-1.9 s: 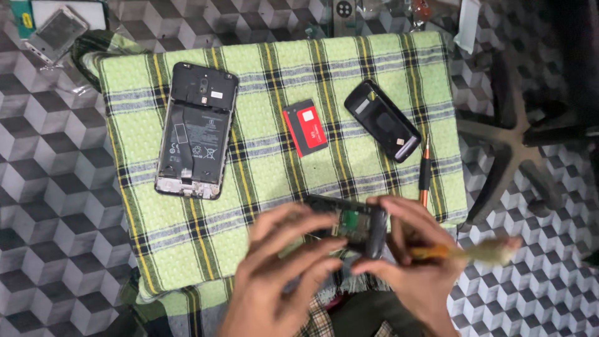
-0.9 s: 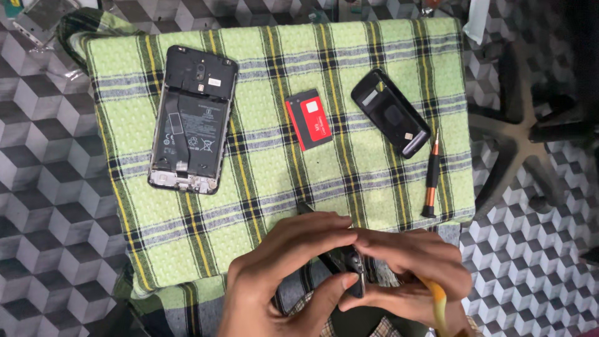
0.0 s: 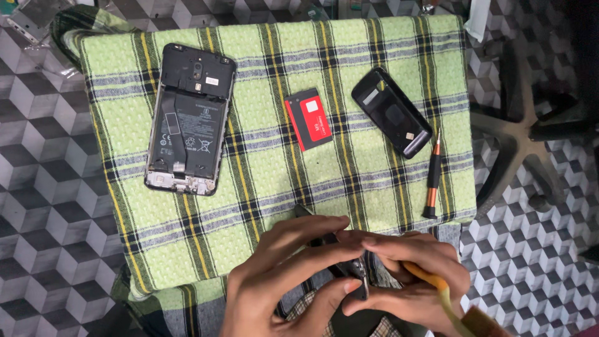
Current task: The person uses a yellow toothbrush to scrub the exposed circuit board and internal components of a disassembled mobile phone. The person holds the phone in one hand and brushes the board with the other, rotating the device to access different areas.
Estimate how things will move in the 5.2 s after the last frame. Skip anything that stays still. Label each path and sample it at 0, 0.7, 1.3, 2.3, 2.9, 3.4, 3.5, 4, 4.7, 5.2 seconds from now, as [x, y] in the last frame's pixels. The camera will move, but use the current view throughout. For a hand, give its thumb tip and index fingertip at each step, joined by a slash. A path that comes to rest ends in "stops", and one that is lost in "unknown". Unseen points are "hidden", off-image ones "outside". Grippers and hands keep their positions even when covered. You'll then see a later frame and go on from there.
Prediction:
small black phone with exposed circuit board: [337, 255] [319, 220] [318, 222] [328, 232] [363, 272] [337, 251] [324, 255] [311, 247] [323, 236] [322, 232]
yellow toothbrush: [438, 285] [415, 222] [398, 245] [387, 239] [370, 256] [357, 251] [356, 257] [382, 298] [403, 297] [403, 284]
left hand: [353, 284]/[351, 249] [330, 244]/[324, 194] [329, 248]/[324, 196] [333, 267]/[328, 217] [350, 275]/[365, 215] [344, 264]/[340, 205] [328, 265]/[330, 202] [313, 270]/[328, 211] [320, 230]/[331, 211] [320, 227]/[331, 207]
right hand: [356, 303]/[373, 240] [413, 223]/[408, 193] [398, 252]/[393, 229] [391, 253]/[389, 228] [375, 272]/[376, 248] [368, 264]/[360, 236] [363, 270]/[359, 246] [389, 295]/[387, 282] [413, 303]/[407, 290] [409, 288]/[406, 277]

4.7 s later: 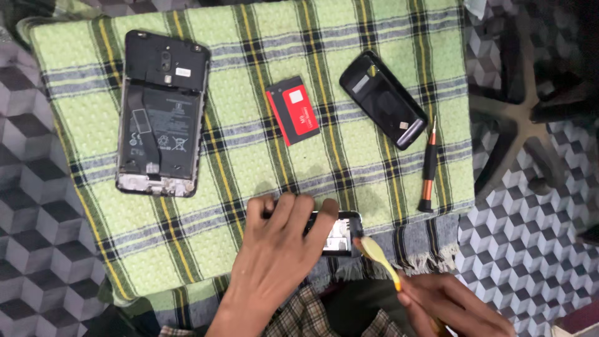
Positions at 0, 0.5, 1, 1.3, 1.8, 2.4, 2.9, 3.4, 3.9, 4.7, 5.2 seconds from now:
yellow toothbrush: [401, 289] [400, 277] [402, 275] [396, 270] [394, 257] [395, 269] [393, 282] [389, 265] [397, 281] [397, 264] [382, 251]
right hand: [410, 294]/[404, 282] [407, 281]/[403, 270] [404, 284]/[397, 265] [406, 296]/[402, 285] [405, 271]/[400, 263] [413, 273]/[407, 260] [397, 286]/[396, 274] [397, 284]/[391, 264] [397, 290]/[397, 280] [403, 279]/[400, 259] [391, 265]/[391, 253]

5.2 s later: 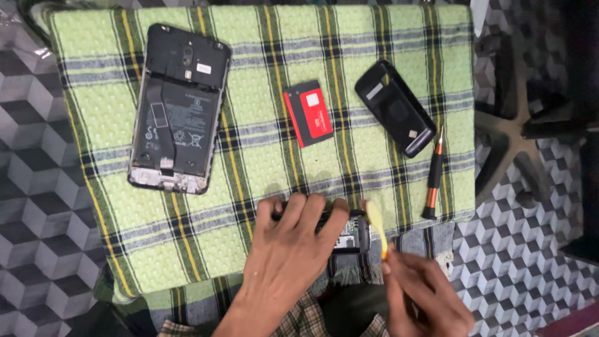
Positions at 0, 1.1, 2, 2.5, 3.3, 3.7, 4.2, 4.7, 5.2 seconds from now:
small black phone with exposed circuit board: [321, 230] [322, 227] [310, 219] [308, 217] [307, 216] [308, 213] [309, 217] [310, 219] [306, 212]
yellow toothbrush: [386, 257] [389, 283] [368, 249] [356, 237] [410, 192] [358, 238] [354, 252] [347, 253] [392, 246]
left hand: [326, 226]/[336, 207] [328, 224]/[339, 200] [327, 237]/[312, 186] [326, 237]/[310, 185] [325, 232]/[309, 183] [327, 231]/[309, 178] [323, 234]/[309, 180] [325, 235]/[312, 182] [339, 232]/[332, 175]
right hand: [394, 271]/[394, 260] [388, 294]/[384, 275] [369, 272]/[357, 242] [368, 272]/[362, 231] [415, 216]/[388, 189] [377, 274]/[363, 240] [368, 286]/[346, 244] [374, 272]/[358, 241] [399, 261]/[398, 241]

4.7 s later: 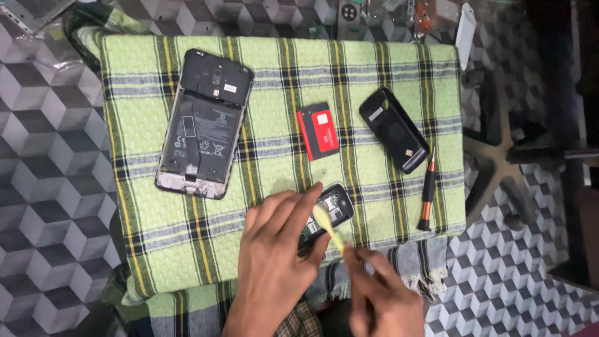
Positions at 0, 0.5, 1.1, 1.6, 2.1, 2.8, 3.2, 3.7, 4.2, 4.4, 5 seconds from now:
small black phone with exposed circuit board: [315, 219] [312, 213] [320, 213] [306, 210] [292, 222] [291, 221] [291, 220] [290, 221] [298, 221] [293, 223] [296, 226]
yellow toothbrush: [346, 255] [387, 250] [381, 293] [363, 248] [354, 258] [356, 268] [359, 266] [348, 255] [354, 244] [360, 262] [387, 212]
left hand: [328, 235]/[317, 185] [341, 232]/[335, 179] [348, 251]/[355, 203] [341, 234]/[345, 193] [324, 238]/[322, 200] [315, 247]/[321, 197] [312, 248]/[320, 196] [320, 235]/[313, 188] [329, 235]/[304, 183] [325, 238]/[309, 187] [315, 239]/[320, 203]
right hand: [371, 272]/[356, 243] [393, 263]/[392, 245] [386, 299]/[386, 283] [368, 261]/[368, 239] [357, 268]/[355, 249] [358, 270]/[360, 247] [363, 272]/[358, 250] [361, 276]/[352, 251] [371, 271]/[356, 236] [385, 300]/[363, 258] [411, 240]/[367, 216]

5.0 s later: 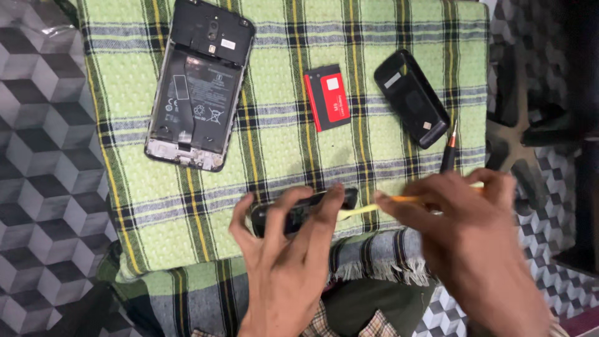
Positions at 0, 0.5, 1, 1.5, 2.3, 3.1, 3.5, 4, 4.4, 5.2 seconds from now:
small black phone with exposed circuit board: [304, 212] [309, 209] [316, 201] [315, 202] [310, 203] [308, 200] [310, 197] [307, 203] [314, 201] [322, 196]
yellow toothbrush: [402, 199] [372, 257] [347, 245] [338, 255] [416, 185] [383, 240] [402, 207] [405, 225] [376, 238] [372, 240]
left hand: [323, 225]/[332, 188] [329, 227]/[329, 187] [322, 247]/[331, 183] [333, 244]/[328, 183] [318, 231]/[322, 175] [325, 219]/[319, 171] [323, 223]/[319, 172] [316, 247]/[320, 174] [333, 228]/[313, 181] [317, 226]/[322, 174]
right hand: [427, 230]/[380, 203] [379, 267]/[374, 249] [353, 260]/[349, 244] [350, 263]/[347, 235] [431, 194]/[391, 174] [412, 272]/[389, 225] [433, 228]/[398, 196] [429, 265]/[408, 220] [387, 262]/[377, 232] [381, 260]/[379, 220]

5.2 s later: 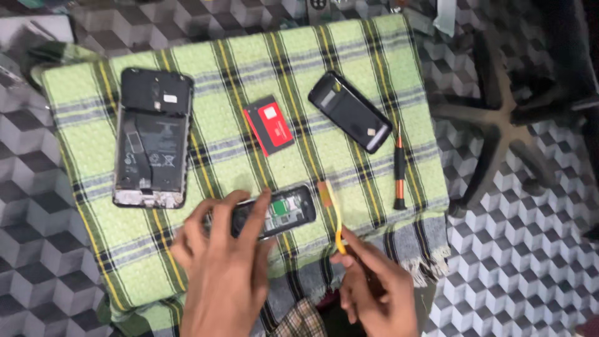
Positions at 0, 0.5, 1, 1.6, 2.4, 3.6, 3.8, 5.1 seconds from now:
small black phone with exposed circuit board: [271, 213] [287, 226] [279, 225] [281, 222] [281, 223] [276, 213] [278, 210] [301, 247]
yellow toothbrush: [341, 246] [352, 275] [352, 272] [355, 271] [369, 275] [345, 256] [357, 267] [341, 232]
left hand: [273, 242]/[265, 194] [320, 255]/[294, 202] [314, 255]/[289, 205] [317, 250]/[292, 200] [317, 249]/[294, 204] [316, 233]/[298, 189] [316, 233]/[294, 187] [321, 271]/[291, 218]
right hand: [351, 265]/[345, 227] [363, 287]/[361, 256] [362, 293]/[356, 260] [362, 290]/[358, 269] [383, 293]/[378, 270] [361, 272]/[356, 251] [364, 283]/[360, 257] [334, 259]/[334, 238]

